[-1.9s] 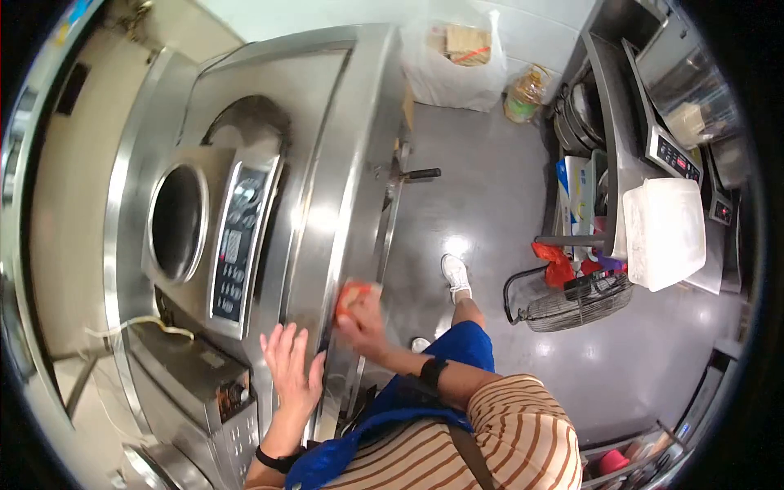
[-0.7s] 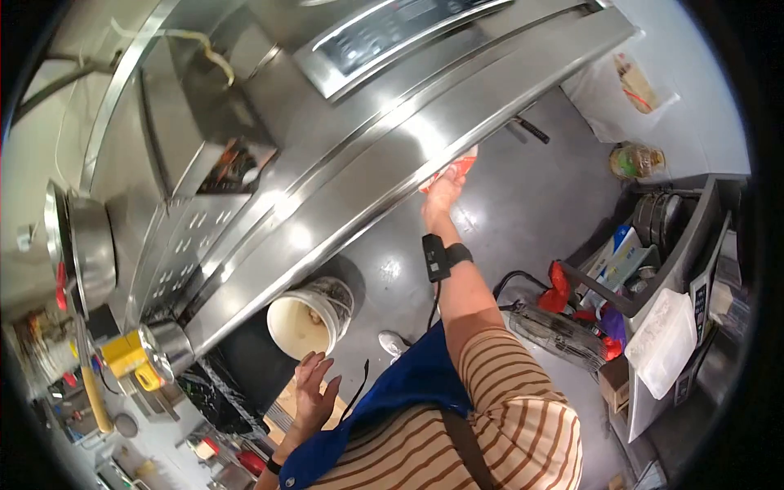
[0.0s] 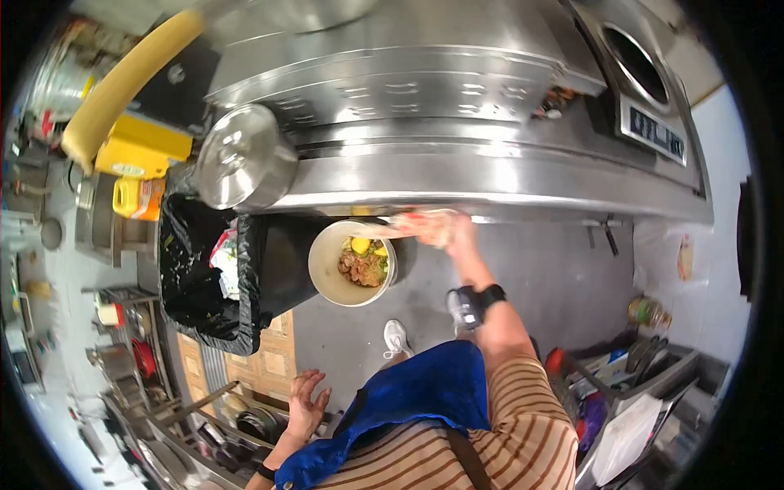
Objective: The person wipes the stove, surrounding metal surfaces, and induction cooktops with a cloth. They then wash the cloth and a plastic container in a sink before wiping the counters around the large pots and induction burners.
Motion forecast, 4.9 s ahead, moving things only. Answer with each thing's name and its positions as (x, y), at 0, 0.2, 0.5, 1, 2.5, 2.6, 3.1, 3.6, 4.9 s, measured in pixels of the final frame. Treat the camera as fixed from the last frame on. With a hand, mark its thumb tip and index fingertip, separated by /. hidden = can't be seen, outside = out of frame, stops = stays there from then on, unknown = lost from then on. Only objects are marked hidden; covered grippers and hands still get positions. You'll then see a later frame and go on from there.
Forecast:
red cloth with white lettering: (416, 227) (423, 221) (296, 225) (302, 364) (73, 326) (68, 308) (78, 218) (98, 192) (101, 200)
left hand: (329, 391)/(322, 376) (320, 403)/(311, 391) (323, 427)/(312, 420) (329, 471)/(331, 472) (62, 316)/(64, 312) (58, 302)/(58, 296) (70, 214)/(75, 209) (89, 186)/(95, 186) (98, 190)/(103, 192)
right hand: (450, 210)/(432, 209) (429, 207)/(409, 209) (299, 224)/(302, 227) (271, 348)/(280, 356) (75, 305)/(72, 303) (68, 279)/(66, 279) (101, 173)/(101, 167) (108, 188)/(105, 182) (102, 185)/(106, 185)

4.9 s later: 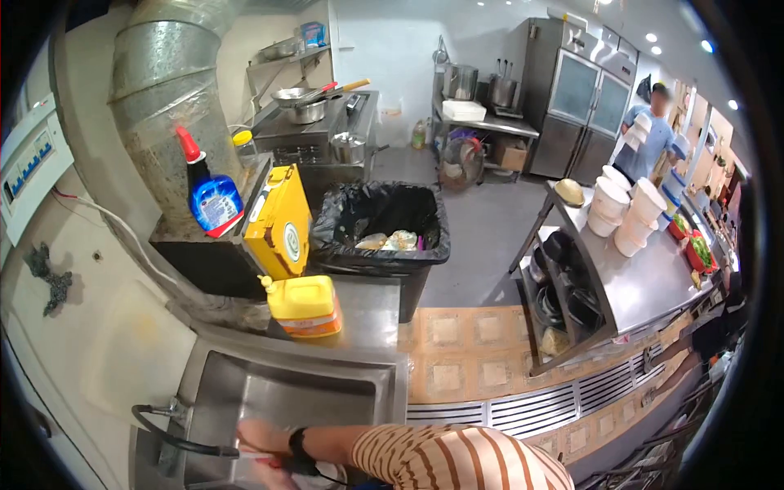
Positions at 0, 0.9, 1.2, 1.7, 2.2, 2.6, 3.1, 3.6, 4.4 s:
red cloth with white lettering: (267, 463) (291, 435) (294, 474) (252, 463) (282, 465) (275, 463) hidden hidden (259, 465)
left hand: (245, 447)/(256, 436) (235, 445)/(248, 433) (265, 454)/(273, 451) (236, 451)/(233, 445) (251, 466)/(243, 462) (251, 464)/(255, 457) (269, 446)/(274, 434) (258, 452)/(266, 440) (250, 479)/(238, 462)
right hand: (239, 442)/(242, 440) (264, 470)/(261, 465) (252, 446)/(252, 439) (257, 455)/(249, 453) (281, 460)/(274, 452) (254, 442)/(257, 446) (261, 444)/(263, 439) (267, 457)/(261, 448) (276, 450)/(269, 447)

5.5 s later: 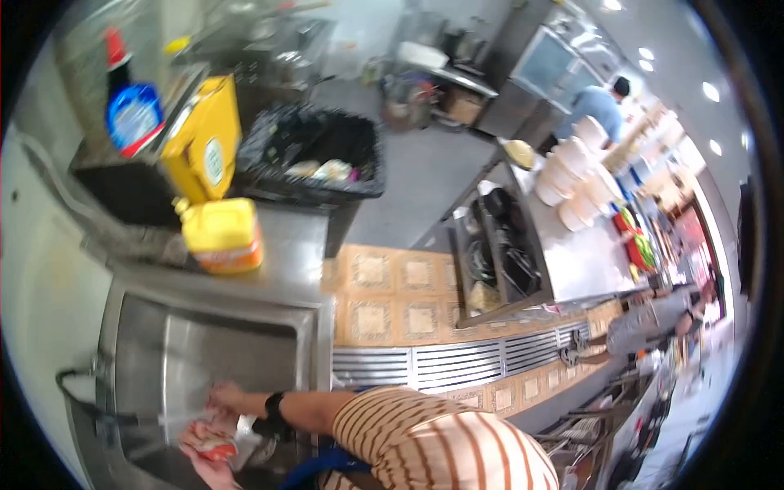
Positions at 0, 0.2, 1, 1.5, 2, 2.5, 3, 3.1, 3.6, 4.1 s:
red cloth with white lettering: (214, 442) (218, 434) (236, 397) (246, 431) (209, 425) (217, 422) (202, 430) (205, 430) (202, 404) (218, 406)
left hand: (185, 437)/(190, 425) (210, 406)/(216, 395) (198, 413)/(204, 395) (205, 415)/(211, 404) (191, 422)/(204, 420) (211, 456)/(208, 446) (180, 449)/(165, 438) (185, 451)/(176, 443) (195, 413)/(201, 405) (198, 422)/(207, 407)
right hand: (209, 398)/(211, 401) (208, 424)/(209, 420) (201, 405)/(203, 398) (204, 410)/(204, 405) (213, 430)/(214, 422) (206, 385)/(198, 387) (214, 395)/(216, 407) (214, 395)/(217, 407) (211, 438)/(215, 431) (211, 431)/(208, 422)

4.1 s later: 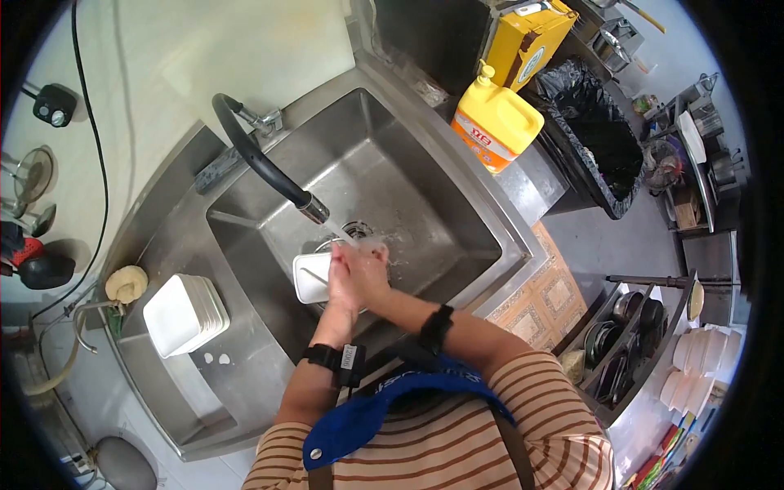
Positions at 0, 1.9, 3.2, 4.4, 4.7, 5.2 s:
red cloth with white lettering: (371, 250) (363, 242) (303, 280) (312, 325) (334, 320) (355, 313)
left hand: (336, 247)/(359, 242) (344, 266)/(334, 235) (306, 273)/(310, 243) (296, 295)/(299, 278) (347, 284)/(349, 281) (339, 285)/(336, 284)
right hand: (339, 264)/(344, 254) (354, 268)/(362, 275) (314, 299)/(314, 309) (311, 341)/(325, 347) (341, 335)/(348, 330) (387, 272)/(395, 267)

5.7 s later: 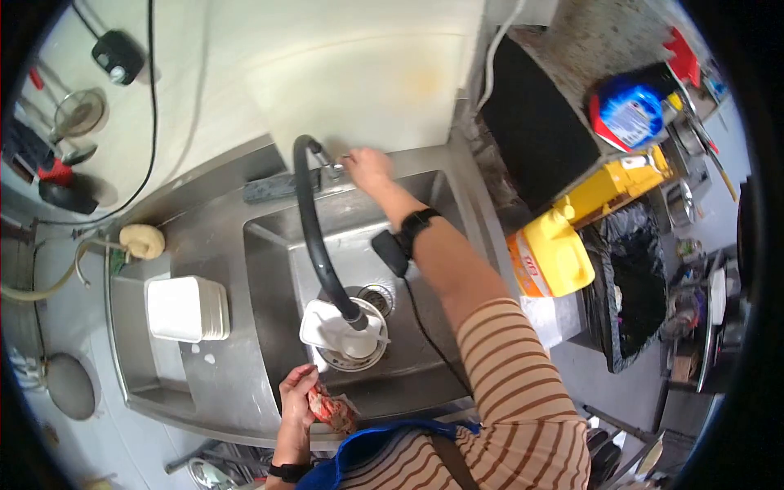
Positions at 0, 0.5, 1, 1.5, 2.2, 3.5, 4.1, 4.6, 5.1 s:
red cloth with white lettering: (330, 410) (424, 441) outside outside (642, 470) outside outside outside (682, 393)
shallow yellow bowl: (652, 456) (652, 456) (652, 456) (652, 456) (654, 463) (593, 489) outside outside hidden
chrome faucet handle: (338, 168) (432, 282) hidden hidden hidden hidden hidden hidden hidden
left hand: (316, 372)/(315, 366) (442, 430)/(450, 415) (614, 459)/(627, 448) (657, 450)/(657, 444) (661, 457)/(658, 451) (573, 478)/(570, 480) outside/(538, 487) (601, 427)/(596, 428) (683, 399)/(685, 387)
right hand: (343, 165)/(349, 166) (473, 405)/(492, 360) outside outside (643, 471)/(642, 470) outside outside outside (687, 398)/(685, 393)

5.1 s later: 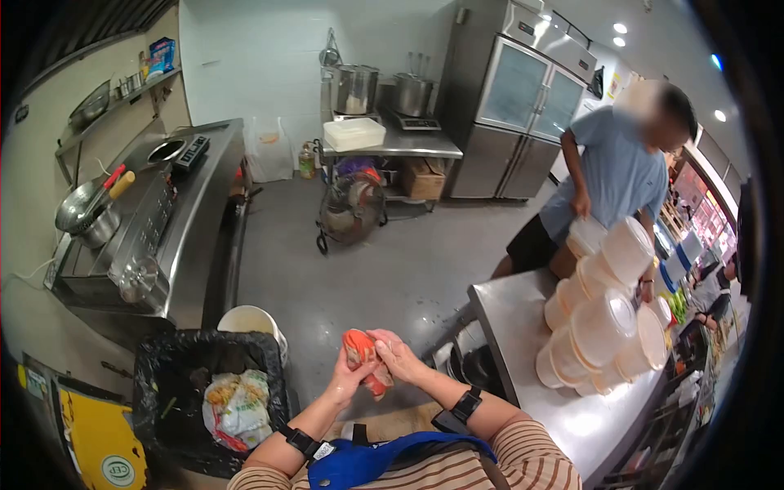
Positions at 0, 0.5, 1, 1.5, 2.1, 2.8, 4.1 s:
red cloth with white lettering: (365, 359) (366, 227) (285, 156) (253, 113) (209, 109) (181, 113) (150, 128)
left hand: (373, 363)/(361, 340) (327, 262)/(328, 259) (282, 169)/(282, 166) (240, 117)/(245, 117) (198, 103)/(199, 105) (181, 109)/(180, 110) (153, 131)/(155, 125)
right hand: (381, 341)/(377, 333) (400, 167)/(393, 179) (271, 130)/(277, 139) (264, 90)/(269, 97) (219, 108)/(217, 110) (180, 109)/(179, 110) (224, 125)/(220, 118)

